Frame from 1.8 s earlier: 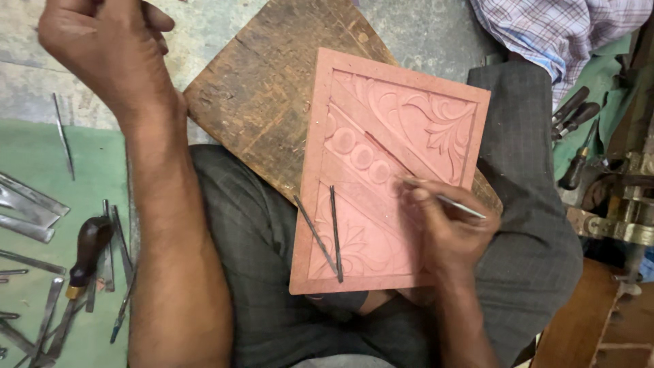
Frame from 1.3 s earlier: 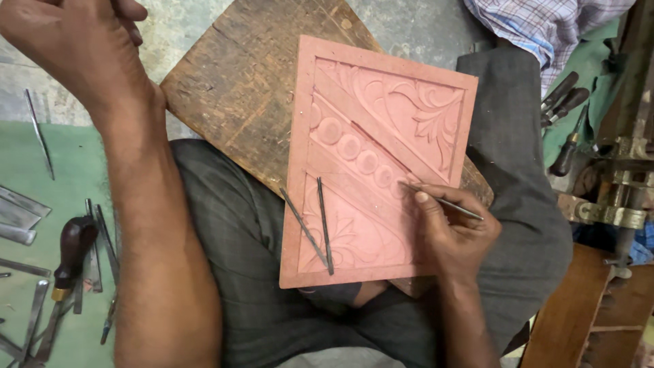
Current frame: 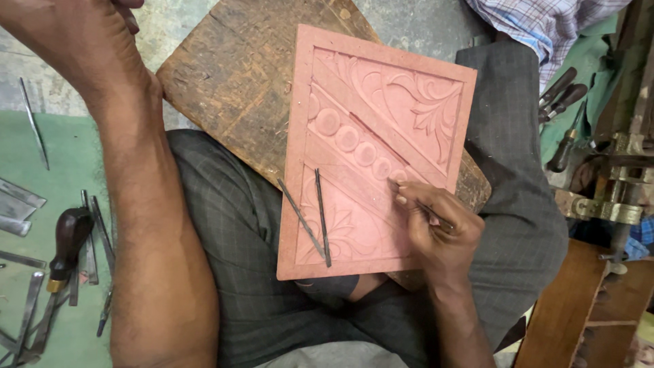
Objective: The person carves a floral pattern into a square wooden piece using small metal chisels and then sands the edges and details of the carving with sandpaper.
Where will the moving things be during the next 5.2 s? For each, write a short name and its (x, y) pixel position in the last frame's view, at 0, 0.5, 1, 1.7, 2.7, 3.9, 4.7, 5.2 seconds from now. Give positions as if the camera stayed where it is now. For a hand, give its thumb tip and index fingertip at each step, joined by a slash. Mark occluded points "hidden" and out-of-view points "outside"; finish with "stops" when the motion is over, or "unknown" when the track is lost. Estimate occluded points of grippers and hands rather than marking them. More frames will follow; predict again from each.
small metal carving chisel: (422, 205) (427, 202) (421, 203) (429, 199) (441, 210) (445, 206) (486, 193) (483, 211)
right hand: (409, 197)/(407, 189) (411, 192)/(414, 184) (405, 191)/(408, 181) (413, 188)/(414, 177) (427, 201)/(427, 194) (426, 197)/(424, 191) (462, 186)/(462, 180) (464, 204)/(463, 197)

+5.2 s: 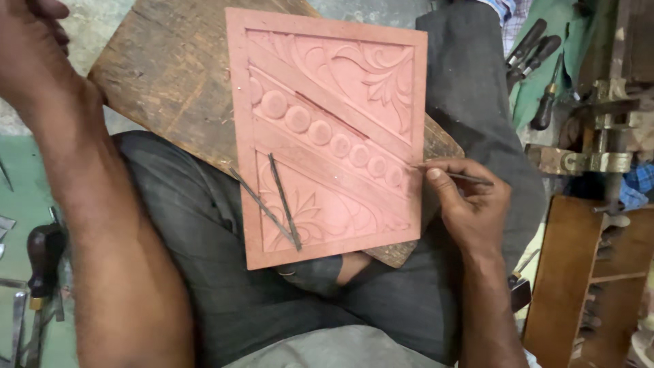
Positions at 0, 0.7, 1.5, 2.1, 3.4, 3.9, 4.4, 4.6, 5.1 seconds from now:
small metal carving chisel: (452, 175) (426, 193) (408, 182) (456, 181) (450, 185) (464, 191) (436, 205) (423, 210) hidden
pair of thin metal chisels: (276, 204) (276, 204) (276, 204) (276, 204) (276, 204) (276, 204) (242, 188) (227, 192) (245, 257)
left hand: outside/(45, 25) (174, 261)/(165, 272) (184, 269)/(175, 281) (182, 268)/(173, 278) (183, 275)/(174, 285) (232, 237)/(183, 240) (251, 182)/(220, 182) (237, 182)/(221, 177) (254, 274)/(256, 270)
right hand: (432, 172)/(431, 164) (413, 188)/(412, 179) (399, 178)/(395, 173) (441, 174)/(438, 168) (434, 183)/(432, 173) (447, 193)/(445, 195) (424, 213)/(423, 216) (410, 219)/(411, 216) (329, 274)/(324, 267)

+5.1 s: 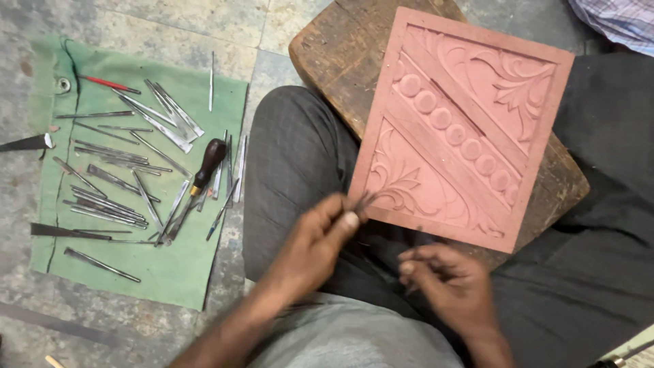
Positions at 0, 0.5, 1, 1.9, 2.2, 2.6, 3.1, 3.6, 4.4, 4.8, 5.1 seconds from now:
small metal carving chisel: hidden hidden hidden (409, 194) (410, 190) (412, 184) (423, 178) (417, 177) (428, 165) (482, 172) hidden
pair of thin metal chisels: (353, 210) (331, 249) (352, 243) (311, 233) (311, 233) (310, 233) (311, 232) (311, 232) (308, 230) (303, 224) (365, 261)
left hand: (360, 217)/(360, 219) (333, 227)/(338, 240) (372, 258)/(363, 246) (315, 220)/(304, 220) (314, 220)/(303, 220) (314, 219)/(303, 220) (313, 220)/(302, 218) (314, 220)/(303, 220) (311, 221)/(301, 219) (312, 219)/(306, 216) (381, 261)/(382, 254)
right hand: (410, 264)/(407, 257) (353, 285)/(353, 280) (367, 268)/(369, 263) (396, 185)/(404, 186) (398, 181)/(404, 180) (402, 183)/(404, 176) (410, 173)/(416, 168) (407, 175)/(412, 168) (415, 163)/(417, 161) (466, 173)/(459, 175) (376, 283)/(372, 284)

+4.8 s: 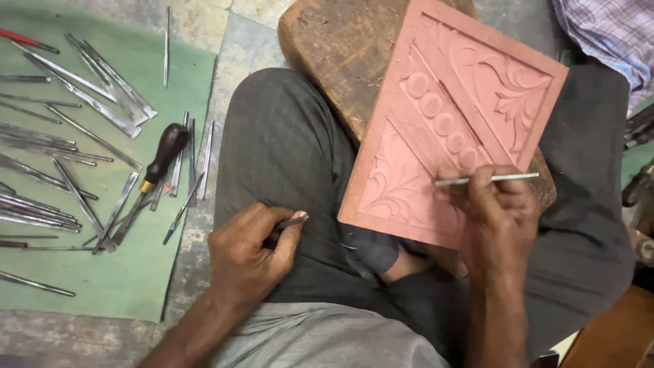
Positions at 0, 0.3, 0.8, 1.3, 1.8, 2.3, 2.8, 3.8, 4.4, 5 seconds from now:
pair of thin metal chisels: (289, 223) (359, 267) (192, 202) (159, 215) (171, 227) stops
pink carved wooden panel: (453, 129) (453, 129) (453, 129) (453, 129) (453, 129) (453, 129) (447, 134) (444, 103) (447, 115) (447, 115)
worn brown wooden block: (380, 78) (380, 78) (380, 78) (380, 78) (380, 78) (380, 78) (433, 91) (464, 81) (502, 145) (502, 145)
left hand: (302, 219)/(295, 217) (381, 272)/(379, 262) (205, 207)/(198, 216) (167, 225)/(155, 216) (179, 214)/(166, 198) (296, 127)/(251, 92) outside outside (325, 215)/(288, 172) (285, 219)/(255, 193)
right hand: (470, 177)/(462, 179) (366, 287)/(361, 287) (464, 266)/(458, 257) (583, 275)/(584, 269) (591, 278)/(605, 276) (563, 231)/(598, 220) (588, 169)/(554, 158) (577, 185)/(544, 169) (514, 213)/(550, 191) unknown

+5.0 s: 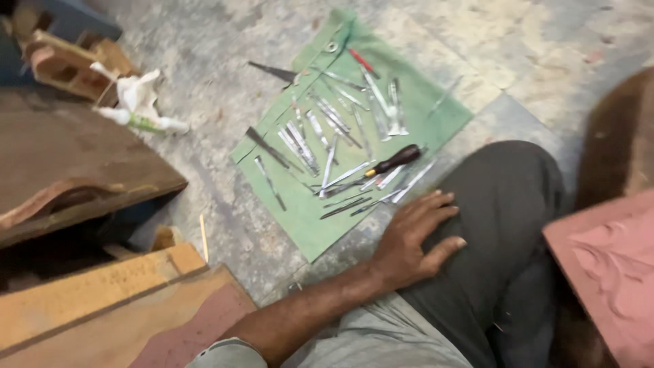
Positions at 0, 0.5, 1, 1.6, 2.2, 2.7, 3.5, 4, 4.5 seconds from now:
gray sandpaper sheet with yellow backing: hidden hidden (316, 288) (434, 275) (490, 284) (527, 291) (495, 307) (485, 284) (454, 262)
left hand: (458, 244)/(452, 209) (326, 171)/(325, 172) (301, 281)/(308, 260) (395, 265)/(404, 254) (431, 306)/(467, 274) (505, 349)/(508, 258) (457, 232)/(466, 218) (477, 273)/(459, 191) (380, 197)/(381, 208)

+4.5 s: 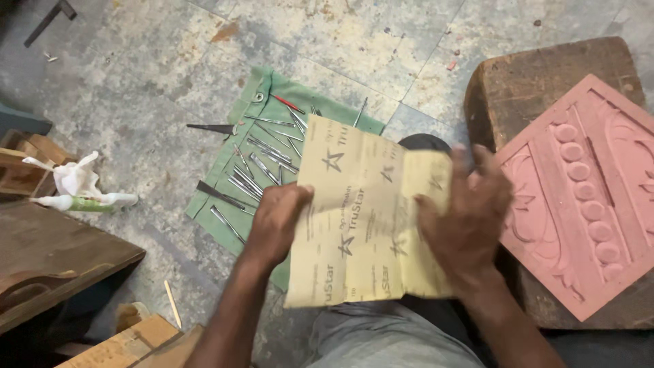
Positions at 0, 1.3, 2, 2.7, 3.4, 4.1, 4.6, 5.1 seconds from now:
gray sandpaper sheet with yellow backing: (373, 220) (412, 269) (398, 265) (409, 222) (402, 200) (418, 179) (427, 178) (419, 173)
left hand: (304, 191)/(309, 203) (466, 210)/(448, 204) (436, 189)/(421, 187) (444, 280)/(449, 249) (443, 233)/(438, 210) (476, 207)/(461, 194) (472, 196)/(456, 182) (462, 185)/(449, 176)
right hand: (410, 198)/(441, 150) (461, 233)/(461, 218) (470, 245)/(454, 235) (478, 220)/(481, 205) (456, 227)/(458, 221) (475, 216)/(478, 214) (463, 231)/(465, 226) (466, 225)/(468, 220)

